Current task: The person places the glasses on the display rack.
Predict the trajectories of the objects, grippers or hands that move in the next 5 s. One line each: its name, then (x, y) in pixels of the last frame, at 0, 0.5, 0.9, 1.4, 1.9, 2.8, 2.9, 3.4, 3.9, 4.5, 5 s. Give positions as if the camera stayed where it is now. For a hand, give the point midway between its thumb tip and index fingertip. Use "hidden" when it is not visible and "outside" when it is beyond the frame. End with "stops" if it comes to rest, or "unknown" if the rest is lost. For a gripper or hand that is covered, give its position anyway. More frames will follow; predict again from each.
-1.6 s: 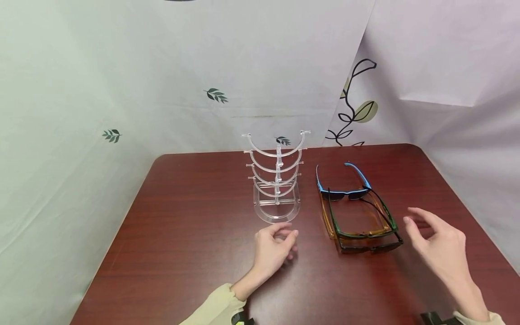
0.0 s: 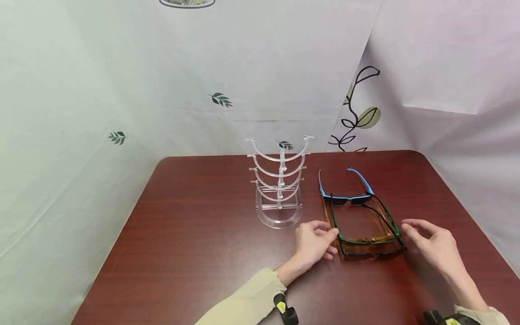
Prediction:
green-framed glasses: (370, 242) (370, 242) (369, 242) (369, 242) (369, 242) (371, 242) (371, 242) (368, 242) (365, 242) (361, 243) (352, 246)
left hand: (335, 231) (336, 229) (338, 229) (339, 230) (338, 231) (338, 230) (338, 229) (335, 228) (331, 227) (326, 229) (315, 233)
right hand: (405, 227) (399, 229) (397, 228) (395, 228) (397, 229) (400, 228) (400, 228) (398, 228) (396, 230) (391, 230) (382, 234)

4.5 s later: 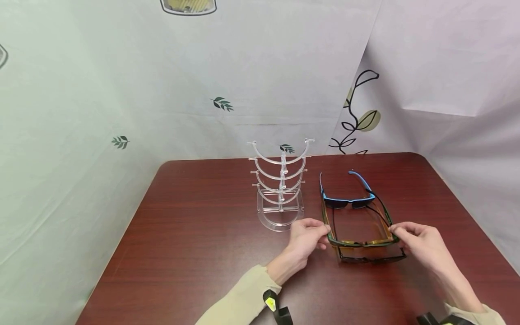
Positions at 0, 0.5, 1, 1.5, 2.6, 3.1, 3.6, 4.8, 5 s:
green-framed glasses: (362, 245) (353, 247) (345, 251) (335, 256) (313, 258) (305, 256) (300, 253) (292, 237) (291, 235)
left hand: (327, 231) (317, 235) (309, 239) (298, 244) (277, 246) (270, 240) (263, 239) (257, 224) (257, 222)
right hand: (392, 232) (383, 236) (374, 238) (363, 241) (339, 240) (332, 235) (325, 232) (315, 215) (314, 214)

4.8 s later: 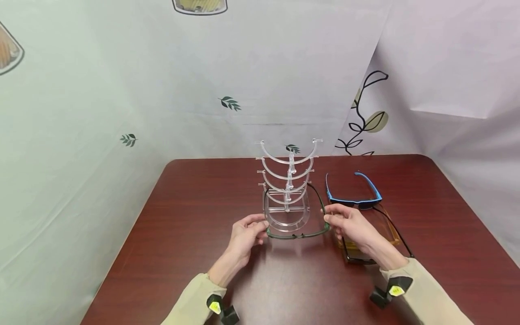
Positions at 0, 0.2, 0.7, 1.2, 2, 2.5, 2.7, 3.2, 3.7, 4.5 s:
green-framed glasses: (298, 237) (298, 235) (294, 228) (291, 221) (288, 213) stops
left hand: (264, 223) (264, 222) (261, 216) (260, 209) (258, 202) (257, 199) stops
right hand: (321, 216) (320, 214) (318, 209) (315, 203) (310, 197) stops

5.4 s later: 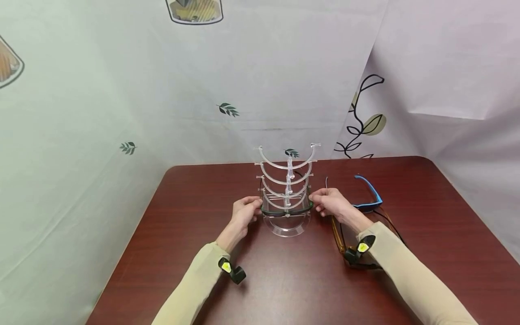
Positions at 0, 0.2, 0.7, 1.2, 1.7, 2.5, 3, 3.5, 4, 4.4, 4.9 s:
left hand: (258, 202) (258, 202) (243, 202) (240, 214) (261, 226) (286, 239) (295, 240) (311, 245) (322, 247) (333, 252) (341, 257)
right hand: (308, 199) (308, 200) (314, 199) (326, 199) (341, 203) (371, 216) (388, 221) (402, 228) (410, 234) (410, 240) (410, 245)

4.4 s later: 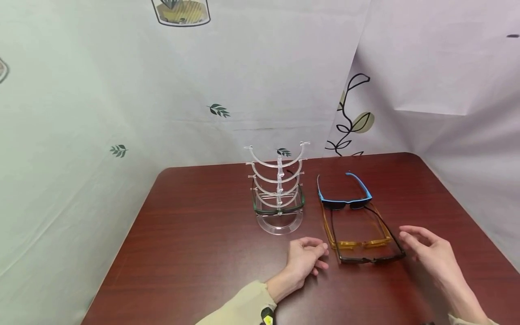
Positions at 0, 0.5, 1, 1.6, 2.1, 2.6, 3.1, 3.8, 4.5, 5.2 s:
black-framed glasses: (371, 260) (371, 260) (371, 260) (373, 262) (373, 263) (372, 262) (371, 261) (361, 262) (351, 263) (338, 262)
left hand: (324, 248) (332, 252) (338, 254) (342, 254) (343, 257) (341, 257) (338, 256) (328, 255) (317, 258) (304, 257)
right hand: (398, 233) (398, 239) (398, 242) (396, 245) (395, 243) (396, 241) (394, 240) (387, 240) (378, 241) (364, 239)

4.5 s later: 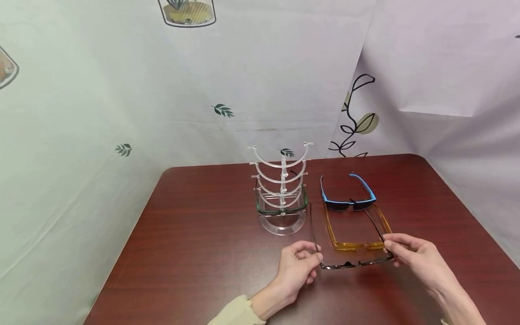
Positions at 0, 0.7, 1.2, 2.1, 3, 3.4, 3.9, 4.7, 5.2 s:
black-framed glasses: (354, 265) (342, 263) (330, 262) (314, 255) (304, 240) (299, 234) (296, 226) (292, 218) (290, 215)
left hand: (320, 259) (307, 257) (295, 256) (280, 249) (268, 234) (265, 228) (261, 220) (258, 211) (256, 208)
right hand: (382, 243) (368, 240) (357, 239) (342, 233) (330, 220) (326, 214) (323, 208) (318, 201) (314, 197)

